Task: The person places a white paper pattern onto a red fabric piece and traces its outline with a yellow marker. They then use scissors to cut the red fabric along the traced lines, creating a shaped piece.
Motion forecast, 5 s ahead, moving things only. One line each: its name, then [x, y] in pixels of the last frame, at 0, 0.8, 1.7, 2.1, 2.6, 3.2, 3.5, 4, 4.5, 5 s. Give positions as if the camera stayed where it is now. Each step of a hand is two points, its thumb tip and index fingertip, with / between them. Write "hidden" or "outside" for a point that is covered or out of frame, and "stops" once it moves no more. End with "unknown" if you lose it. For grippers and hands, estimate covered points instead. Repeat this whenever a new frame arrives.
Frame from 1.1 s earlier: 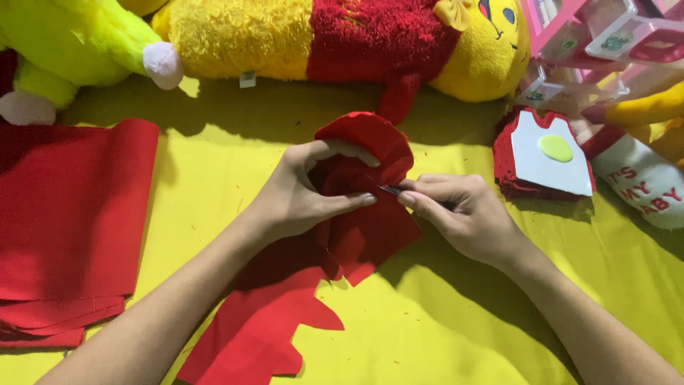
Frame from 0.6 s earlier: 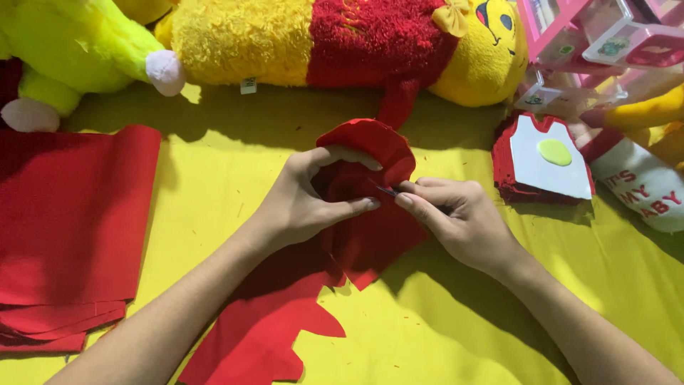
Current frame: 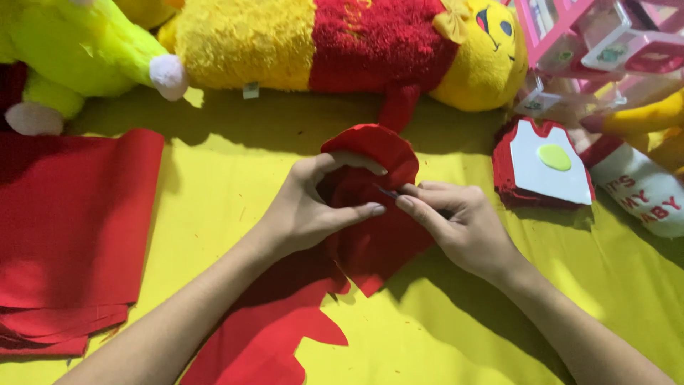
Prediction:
left hand: [382, 210]/[381, 164] [388, 213]/[385, 167] [382, 207]/[379, 153] [382, 208]/[381, 155] [379, 197]/[376, 147] [378, 205]/[380, 153] [377, 209]/[381, 154] [378, 213]/[383, 155] [378, 219]/[384, 159] [381, 221]/[387, 160]
right hand: [398, 200]/[391, 217] [398, 198]/[408, 228] [405, 198]/[411, 222] [405, 197]/[417, 226] [405, 196]/[412, 226] [407, 199]/[401, 218] [409, 201]/[408, 225] [408, 201]/[416, 231] [407, 205]/[428, 235] [406, 205]/[418, 234]

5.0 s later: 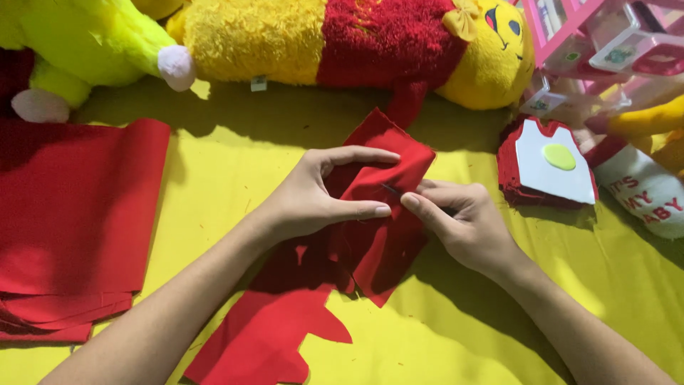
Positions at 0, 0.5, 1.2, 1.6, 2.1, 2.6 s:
red fabric piece with traced outline: [346, 244] [340, 234] [333, 241] [337, 245] [367, 183] [364, 177]
black thread snips: [404, 194] [412, 188] [435, 216] [467, 169] [467, 180] [440, 189]
left hand: [388, 215]/[396, 155] [378, 195]/[386, 133] [373, 203]/[386, 172] [338, 114]/[317, 139] [359, 146]/[351, 192] [355, 143]/[311, 121]
right hand: [412, 201]/[423, 230] [415, 188]/[428, 224] [407, 233]/[399, 223] [432, 169]/[435, 190] [431, 183]/[425, 192] [416, 204]/[436, 224]

